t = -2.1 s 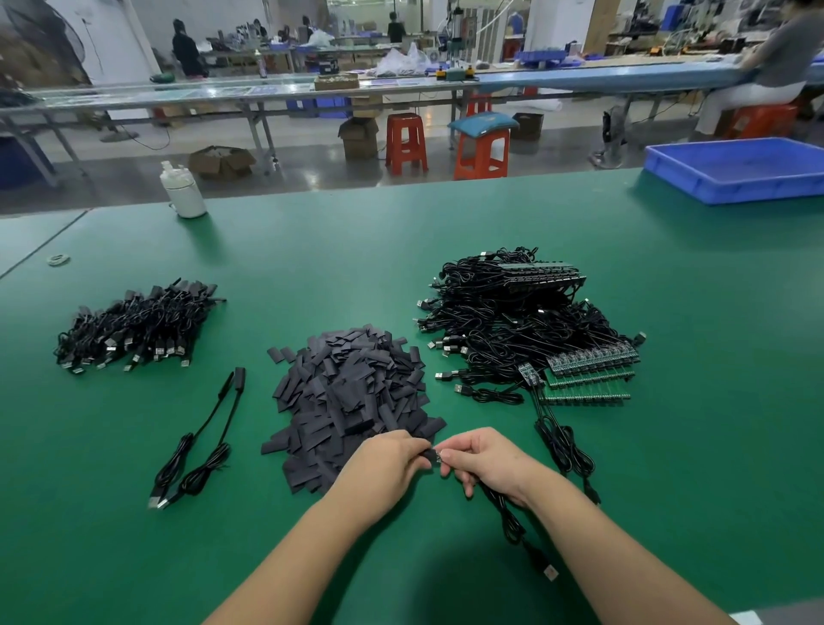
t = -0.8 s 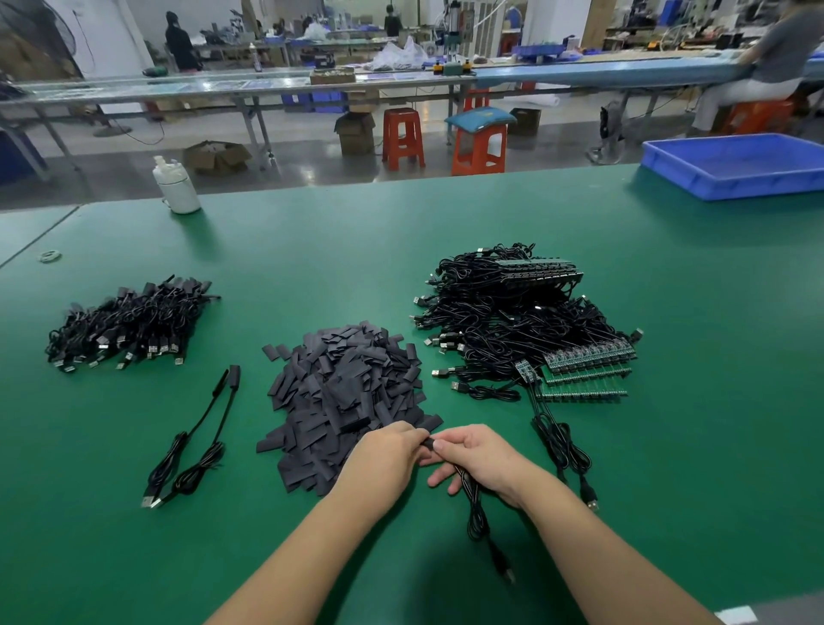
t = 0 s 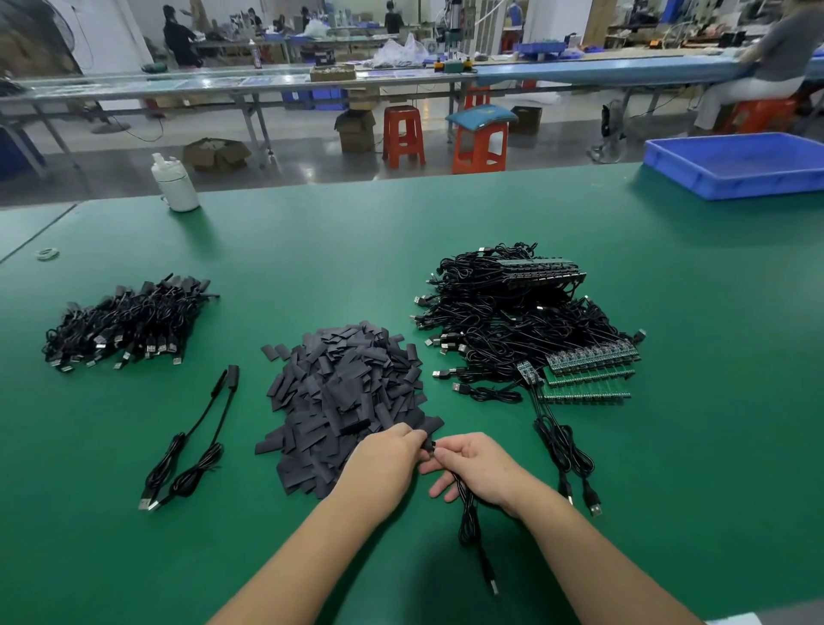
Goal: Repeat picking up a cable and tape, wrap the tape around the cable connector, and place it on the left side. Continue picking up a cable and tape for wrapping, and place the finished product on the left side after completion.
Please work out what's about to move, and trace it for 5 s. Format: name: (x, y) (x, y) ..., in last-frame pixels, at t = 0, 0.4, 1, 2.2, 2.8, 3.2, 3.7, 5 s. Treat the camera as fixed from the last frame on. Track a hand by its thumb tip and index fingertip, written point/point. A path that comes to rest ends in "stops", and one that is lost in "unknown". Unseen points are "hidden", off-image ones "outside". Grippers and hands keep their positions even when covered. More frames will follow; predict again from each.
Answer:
black USB cable: (469, 519) (468, 521) (472, 525) (422, 489) (258, 425) (216, 423) (198, 453) (198, 453)
black USB cable: (552, 441) (552, 441) (552, 441) (552, 441) (545, 451) (540, 459) (533, 468) (466, 464)
black USB cable: (574, 452) (574, 452) (574, 452) (574, 452) (574, 452) (562, 467) (547, 484) (484, 484)
dark gray tape sleeve: (429, 446) (430, 447) (424, 449) (421, 387) (260, 336) (214, 381) stops
left hand: (424, 445)/(423, 440) (420, 450)/(422, 446) (403, 454)/(416, 440) (423, 450)/(434, 455) (275, 394)/(274, 388) (227, 422)/(215, 433) (317, 391)/(316, 394) (432, 392)/(430, 401)
right hand: (436, 451)/(422, 457) (437, 453)/(423, 464) (427, 447)/(421, 458) (424, 411)/(417, 408) (485, 396)/(492, 376) (513, 412)/(515, 408) (501, 402)/(519, 390) (437, 400)/(431, 397)

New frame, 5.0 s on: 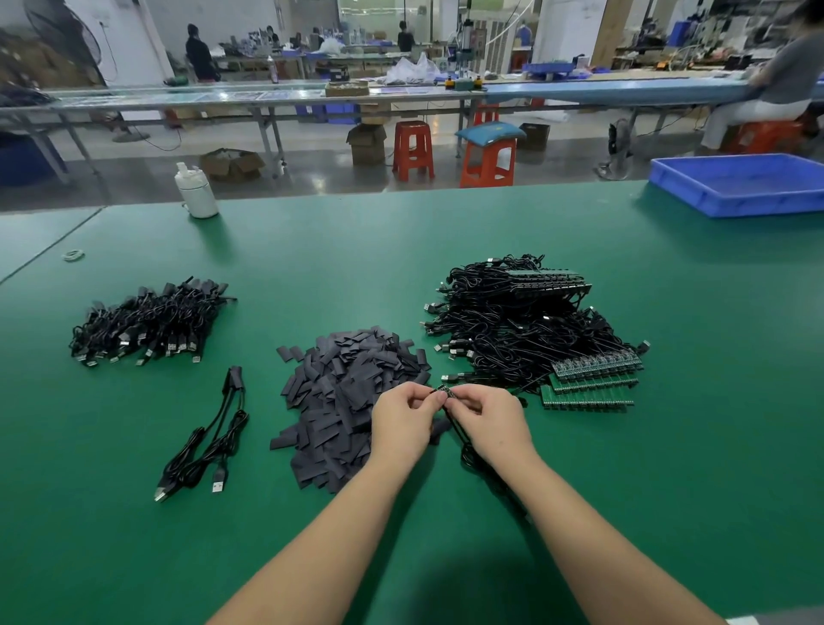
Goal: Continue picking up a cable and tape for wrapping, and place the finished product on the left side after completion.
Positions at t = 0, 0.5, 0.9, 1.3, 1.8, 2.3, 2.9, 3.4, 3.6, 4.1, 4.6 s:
black USB cable: (474, 461) (463, 453) (460, 450) (457, 451) (458, 454) (460, 454) (457, 456) (449, 449) (415, 433) (449, 482) (470, 495)
black USB cable: (492, 479) (471, 459) (468, 458) (466, 460) (465, 461) (468, 461) (463, 461) (478, 453) (492, 448) (513, 444) (513, 444)
left hand: (443, 393)/(440, 402) (436, 394)/(439, 402) (437, 399)/(440, 405) (436, 400)/(438, 406) (436, 397)/(438, 400) (432, 395)/(436, 401) (432, 398)/(436, 403) (408, 388)/(413, 393) (372, 378)/(378, 379) (414, 407)/(413, 404) (382, 402)/(385, 399)
right hand: (447, 401)/(441, 398) (447, 402)/(441, 396) (447, 405)/(439, 400) (445, 406)/(438, 400) (444, 401)/(442, 388) (448, 392)/(444, 384) (449, 396)/(443, 395) (468, 385)/(459, 379) (510, 364)/(503, 354) (526, 380)/(529, 352) (428, 430)/(416, 419)

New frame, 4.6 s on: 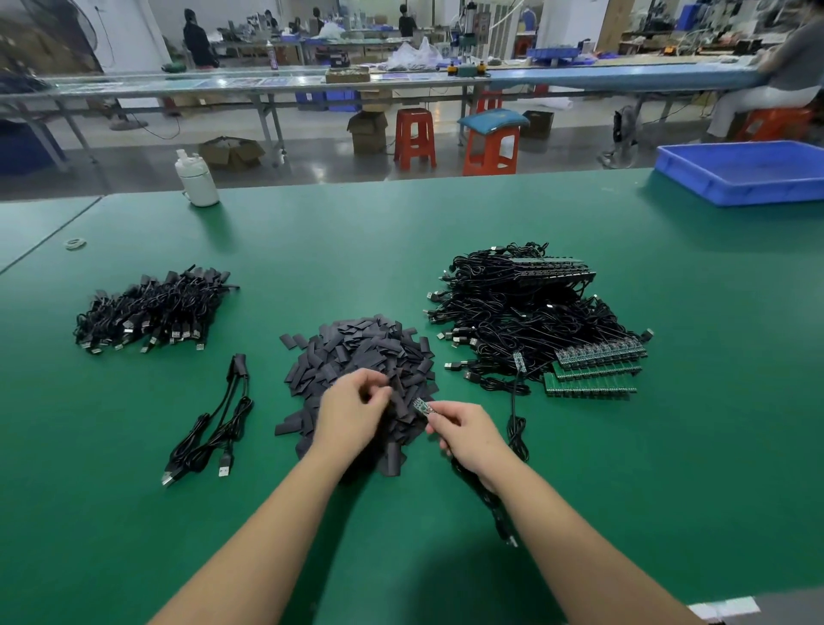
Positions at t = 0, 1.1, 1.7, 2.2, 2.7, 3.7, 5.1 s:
black USB cable: (474, 479) (485, 489) (488, 492) (489, 493) (490, 496) (489, 496) (481, 492)
dark gray tape sleeve: hidden (405, 415) (407, 420) (406, 426) (409, 428) (424, 436) (421, 435)
left hand: (387, 388)/(389, 386) (395, 418)/(405, 406) (401, 419)/(408, 416) (405, 426)/(412, 416) (408, 428)/(418, 410) (428, 436)/(440, 425) (425, 433)/(429, 416)
right hand: (432, 416)/(420, 406) (431, 435)/(420, 424) (430, 438)/(418, 427) (430, 439)/(417, 430) (433, 436)/(420, 434) (433, 438)/(414, 424) (430, 438)/(419, 445)

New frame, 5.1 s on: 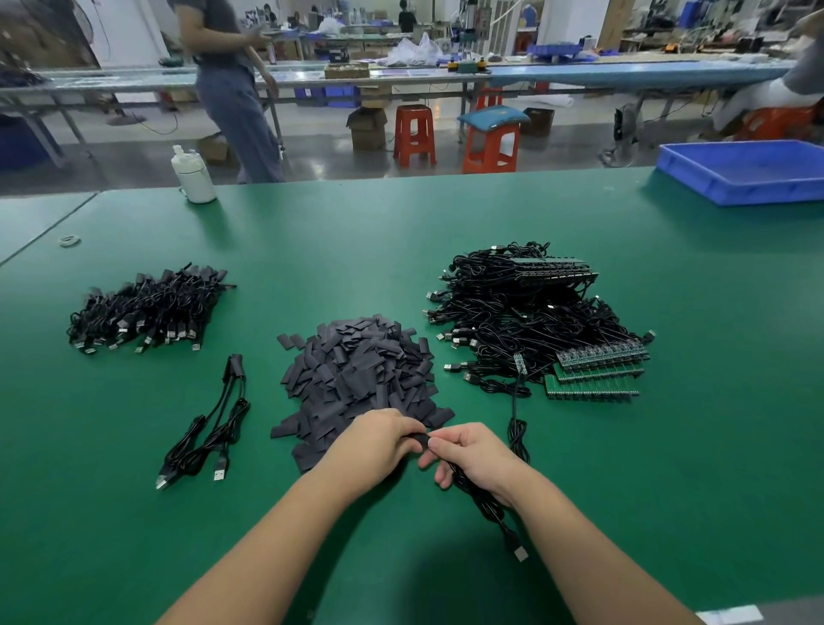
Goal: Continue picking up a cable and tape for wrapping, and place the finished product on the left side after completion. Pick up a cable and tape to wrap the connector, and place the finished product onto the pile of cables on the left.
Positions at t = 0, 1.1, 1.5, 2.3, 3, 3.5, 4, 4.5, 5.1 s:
black USB cable: (480, 497) (476, 501) (477, 504) (471, 500) (386, 460) (225, 417) (203, 426) stops
black USB cable: (518, 433) (518, 433) (518, 433) (518, 433) (518, 433) (517, 442) (511, 450) (451, 424) (535, 467)
dark gray tape sleeve: (420, 439) (418, 437) (418, 441) (412, 433) (419, 394) (230, 368) stops
dark gray tape sleeve: hidden hidden hidden hidden hidden hidden hidden (289, 424) (332, 409)
left hand: (423, 437)/(428, 420) (414, 437)/(399, 436) (415, 439)/(402, 432) (413, 427)/(411, 386) (398, 416)/(403, 413) (221, 402)/(218, 404) (274, 402)/(283, 392) (290, 437)/(282, 409) (329, 404)/(341, 402)
right hand: (429, 442)/(417, 450) (428, 443)/(421, 452) (427, 446)/(417, 458) (424, 439)/(416, 448) (423, 384)/(419, 382) (504, 395)/(516, 378) (479, 368)/(471, 373) (452, 414)/(445, 427) (440, 425)/(431, 435)

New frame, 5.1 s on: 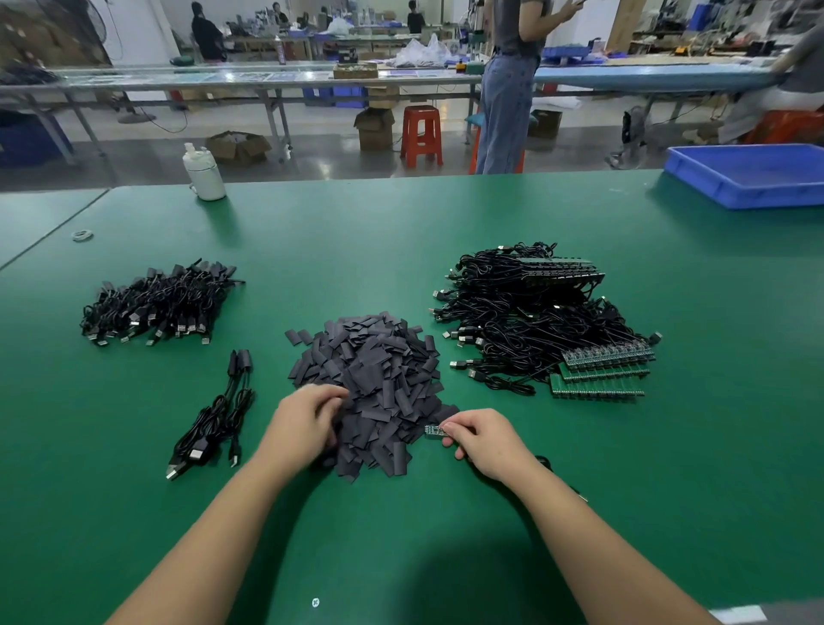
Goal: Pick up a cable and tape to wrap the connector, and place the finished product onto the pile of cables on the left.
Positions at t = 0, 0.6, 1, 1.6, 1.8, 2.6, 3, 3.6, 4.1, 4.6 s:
black USB cable: (541, 464) (534, 466) (533, 466) (536, 467) (537, 468) (433, 439) (435, 436) (507, 489) stops
dark gray tape sleeve: (340, 403) (409, 430) (409, 432) (413, 439) (416, 437) (422, 437) (424, 436) (424, 440) stops
left hand: (338, 398)/(349, 396) (403, 434)/(411, 419) (404, 434)/(412, 418) (410, 437)/(417, 418) (416, 435)/(421, 417) (419, 438)/(429, 421) (421, 437)/(427, 421) (422, 440)/(430, 421) (427, 440)/(431, 432) (428, 444)/(432, 430)
right hand: (446, 422)/(437, 431) (438, 429)/(428, 432) (439, 430)/(428, 430) (438, 432)/(429, 439) (438, 430)/(430, 436) (432, 440)/(422, 428) (433, 440)/(426, 439) (434, 443)/(427, 445) (435, 445)/(429, 452) (436, 446)/(429, 454)

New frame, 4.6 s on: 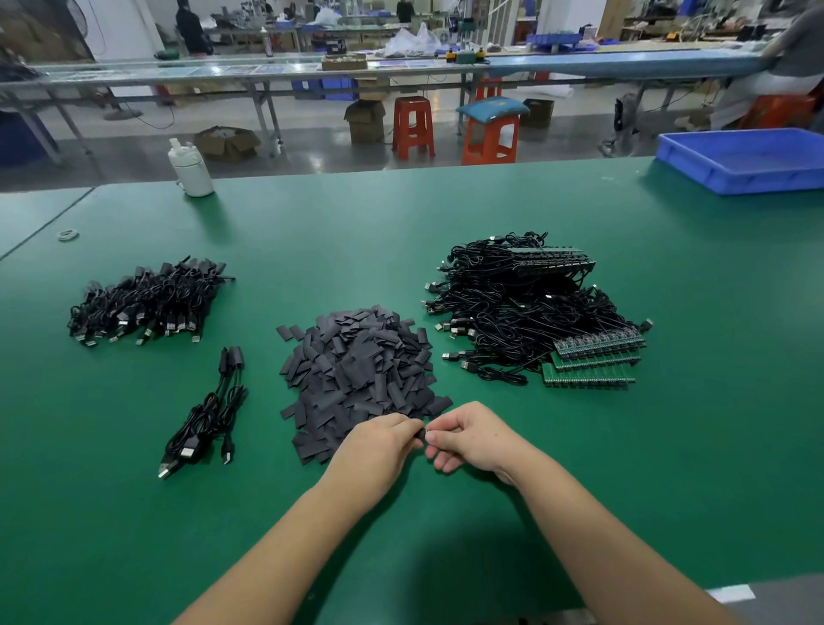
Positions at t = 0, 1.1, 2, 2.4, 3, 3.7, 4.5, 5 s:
black USB cable: (500, 478) (429, 430) (421, 430) (497, 484) (429, 430) (425, 433) (399, 409) (219, 418)
dark gray tape sleeve: (421, 434) (423, 430) (414, 431) (419, 434) (423, 431) (421, 432) (415, 328) (206, 379)
left hand: (421, 435)/(424, 421) (419, 433)/(424, 424) (416, 430)/(416, 420) (403, 468)/(418, 443) (406, 444)/(423, 415) (399, 454)/(418, 425) (397, 407)/(401, 420) (225, 409)/(207, 413)
right hand: (428, 438)/(422, 446) (434, 424)/(436, 451) (425, 432)/(417, 437) (425, 437)/(420, 443) (441, 432)/(417, 426) (433, 433)/(430, 457) (418, 363)/(406, 366) (565, 361)/(561, 347)

